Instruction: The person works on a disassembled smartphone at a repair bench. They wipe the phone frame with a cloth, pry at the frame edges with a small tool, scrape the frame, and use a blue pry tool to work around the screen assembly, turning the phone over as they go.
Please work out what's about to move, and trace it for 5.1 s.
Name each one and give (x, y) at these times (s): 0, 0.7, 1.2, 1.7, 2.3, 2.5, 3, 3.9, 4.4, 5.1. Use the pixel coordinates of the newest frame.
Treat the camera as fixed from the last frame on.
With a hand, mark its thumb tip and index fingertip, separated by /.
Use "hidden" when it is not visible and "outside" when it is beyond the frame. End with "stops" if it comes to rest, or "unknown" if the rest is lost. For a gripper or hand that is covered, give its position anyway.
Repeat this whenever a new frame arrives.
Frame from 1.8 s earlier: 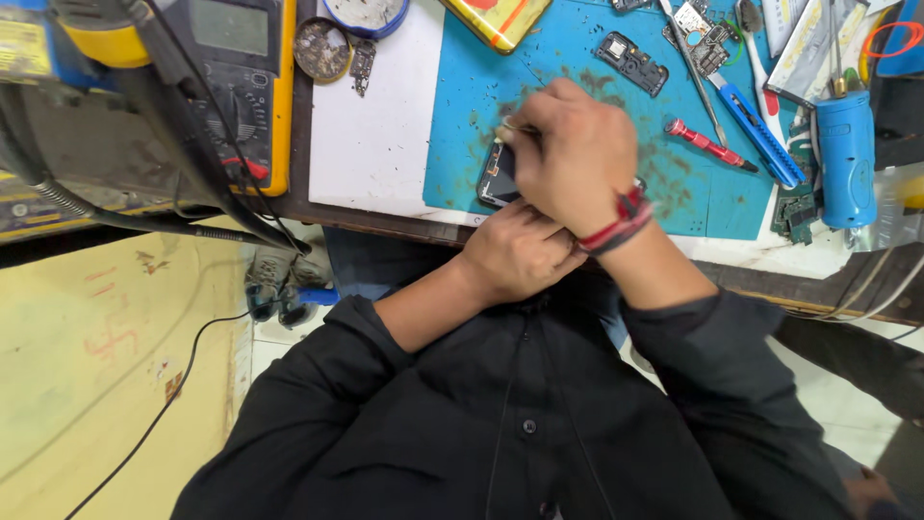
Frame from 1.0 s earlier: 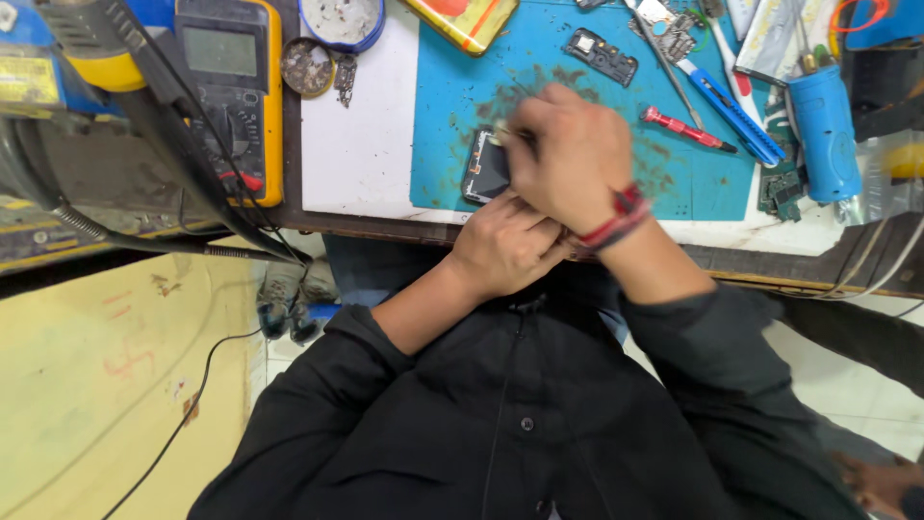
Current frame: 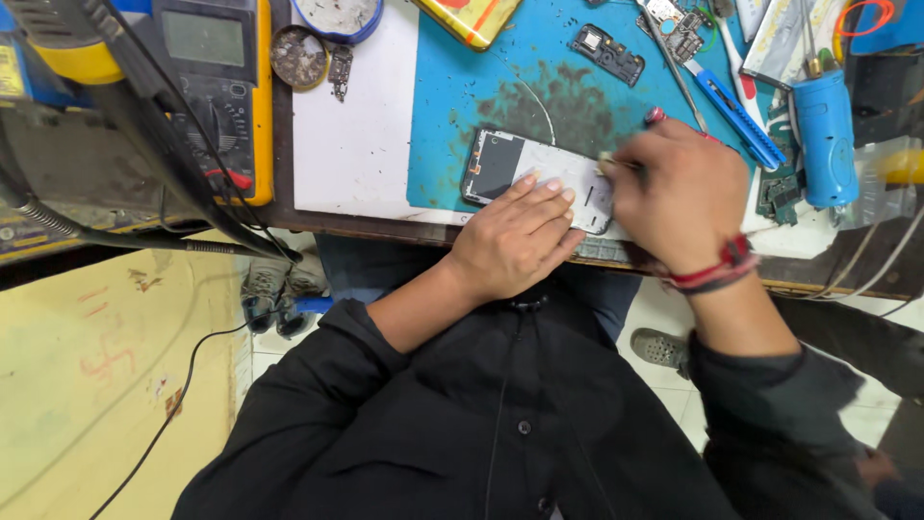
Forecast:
smartphone frame with silver and black panel: (539, 181) (531, 184) (536, 175) (544, 173) (535, 106) (558, 121) (548, 177) (537, 185) (537, 190) (539, 198)
yellow-green cloth: (606, 163) (471, 139) (587, 149) (664, 176) (666, 183) (670, 180) (680, 181) (498, 129) (508, 136) (474, 171)
left hand: (580, 235)/(569, 216) (573, 237)/(556, 225) (577, 232)/(564, 212) (566, 225)/(602, 132) (566, 147)/(528, 43) (502, 101)/(504, 77) (480, 215)/(435, 150) (579, 243)/(577, 218) (579, 244)/(580, 216) (570, 242)/(583, 214)
right hand: (605, 164)/(619, 162) (488, 138)/(479, 135) (589, 150)/(604, 153) (681, 165)/(687, 165) (683, 175)/(690, 173) (685, 176)/(695, 176) (698, 179)/(704, 177) (514, 136)/(517, 126) (522, 138)/(528, 131) (498, 161)/(475, 156)

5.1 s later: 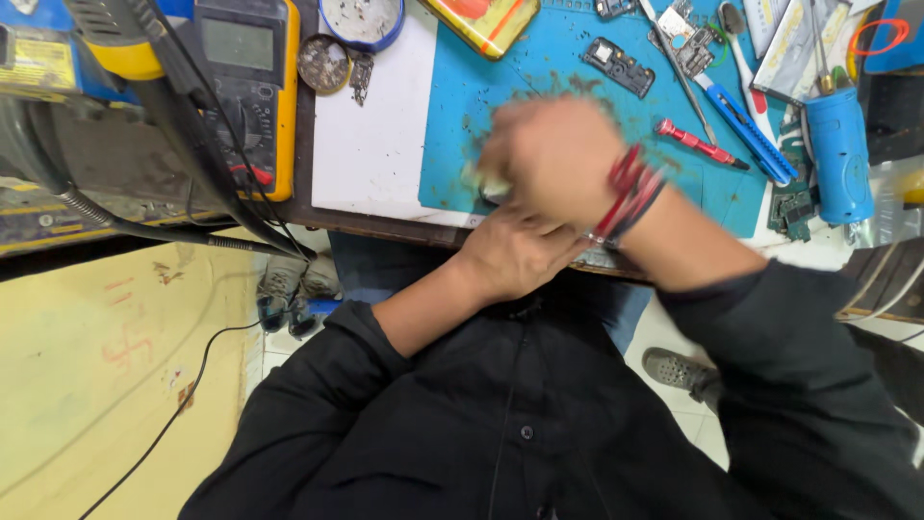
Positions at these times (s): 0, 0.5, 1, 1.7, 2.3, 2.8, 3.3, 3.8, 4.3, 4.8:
smartphone frame with silver and black panel: (549, 208) (548, 189) (556, 191) (559, 189) (559, 190) (559, 191) (542, 188) (580, 185) (533, 148) (546, 322)
yellow-green cloth: (485, 179) (530, 140) (581, 162) (585, 160) (473, 187) (640, 187) (495, 120) (774, 154) (866, 75) (798, 70)
blue utility knife: (748, 129) (748, 129) (748, 129) (748, 129) (748, 129) (748, 129) (748, 129) (748, 129) (748, 129) (728, 105)
left hand: (577, 252)/(591, 225) (586, 246)/(585, 219) (587, 245)/(586, 218) (586, 247)/(586, 218) (584, 248)/(590, 222) (588, 247)/(587, 218) (586, 240)/(576, 222) (603, 242)/(654, 140) (560, 144)/(546, 102) (552, 307)/(577, 280)
right hand: (508, 169)/(486, 164) (555, 145)/(552, 138) (591, 160)/(597, 156) (590, 160)/(603, 158) (510, 174)/(492, 169) (641, 185)/(648, 181) (507, 121)/(515, 113) (796, 156)/(797, 153) (857, 143)/outside (738, 131)/(742, 116)

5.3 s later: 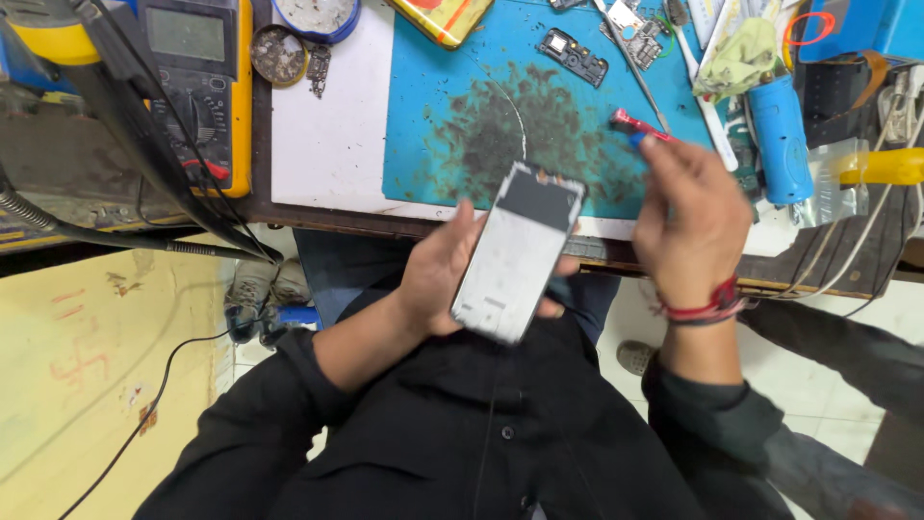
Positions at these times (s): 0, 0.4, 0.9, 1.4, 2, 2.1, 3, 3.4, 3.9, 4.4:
smartphone frame with silver and black panel: (518, 251) (514, 230) (519, 231) (561, 168) (571, 175) stops
blue utility knife: (642, 143) (626, 177) (577, 164) (648, 163) (564, 176) (550, 178) (549, 191) stops
left hand: (465, 200)/(553, 203) (467, 177)/(548, 192) (476, 187)/(552, 194) (502, 211)/(542, 190) (514, 222)/(499, 97) (516, 222)/(498, 103) (517, 215)/(504, 107) stops
right hand: (657, 176)/(648, 144) (643, 203)/(633, 167) (570, 172)/(577, 142) (608, 165)/(609, 153) (534, 179)/(529, 165) (532, 177)/(534, 161) (520, 187)/(523, 180) (520, 179)/(522, 170) stops

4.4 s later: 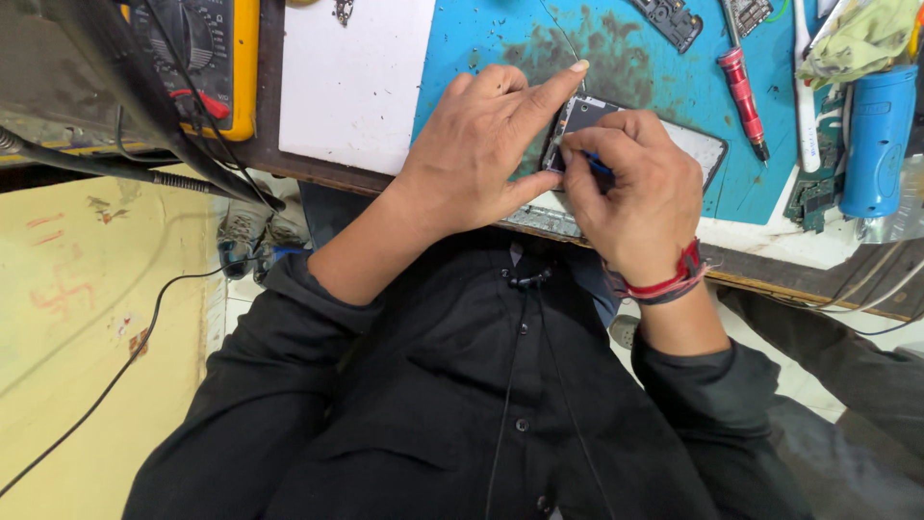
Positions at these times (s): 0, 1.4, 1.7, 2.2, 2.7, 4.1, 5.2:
left hand: (554, 183)/(577, 62) (551, 179)/(576, 65) (552, 180)/(575, 67) (557, 183)/(577, 69) (554, 178)/(579, 75) (551, 185)/(580, 81) (538, 187)/(551, 132)
right hand: (565, 153)/(570, 140) (554, 169)/(559, 157) (558, 171)/(560, 161) (569, 155)/(574, 142) (559, 159)/(565, 147) (560, 172)/(564, 163) (577, 173)/(570, 159)

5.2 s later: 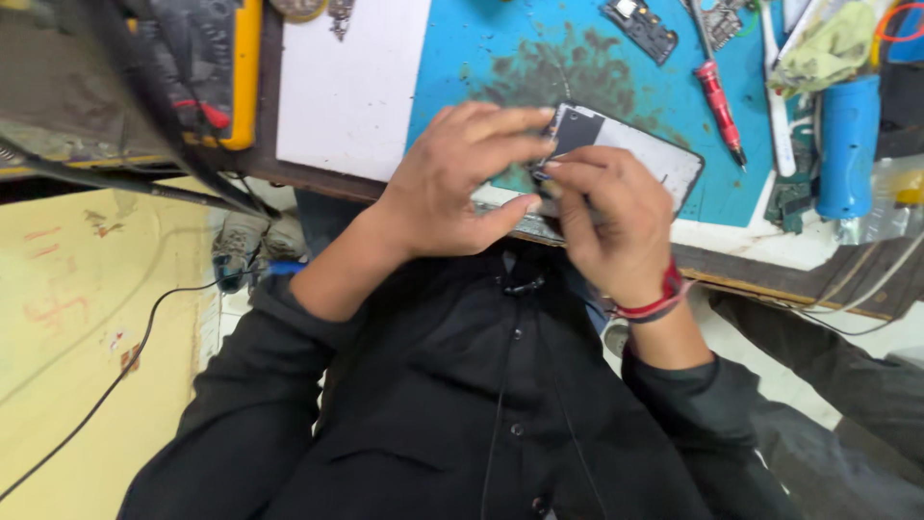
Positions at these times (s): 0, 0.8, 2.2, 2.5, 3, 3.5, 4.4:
left hand: (527, 196)/(538, 143) (550, 196)/(543, 114) stops
right hand: (564, 183)/(557, 169) (581, 129)/(583, 118) (583, 127)/(581, 120) (582, 129)/(581, 120) (569, 129)/(575, 127) (587, 122)/(584, 112) (585, 125)/(583, 112)

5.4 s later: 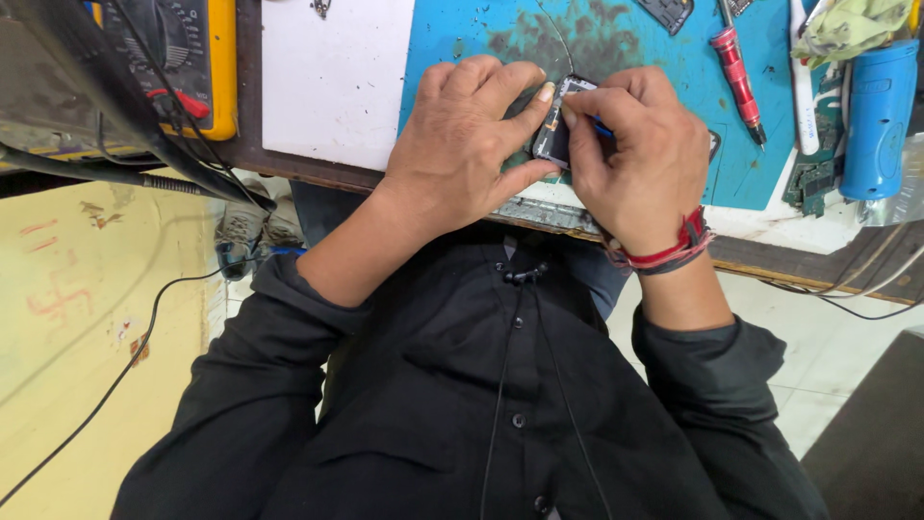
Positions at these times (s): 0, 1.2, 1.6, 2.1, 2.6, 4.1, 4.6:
smartphone frame with silver and black panel: (625, 136) (624, 134) (624, 134) (629, 140) (660, 137) (511, 155) (518, 161)
blue utility knife: (603, 131) (597, 133) (593, 139) (696, 82) (738, 115) (677, 34) (677, 34)
left hand: (551, 176)/(543, 97) (549, 174)/(544, 93) (547, 169)/(544, 93) (546, 145)/(536, 54) (406, 67)/(446, 93) (412, 55)/(585, 87) (435, 70)/(588, 92)
right hand: (580, 116)/(579, 109) (576, 117)/(577, 110) (564, 124)/(569, 122) (653, 94)/(689, 40) (704, 133)/(643, 127) (782, 70)/(810, 59) (776, 50)/(801, 19)

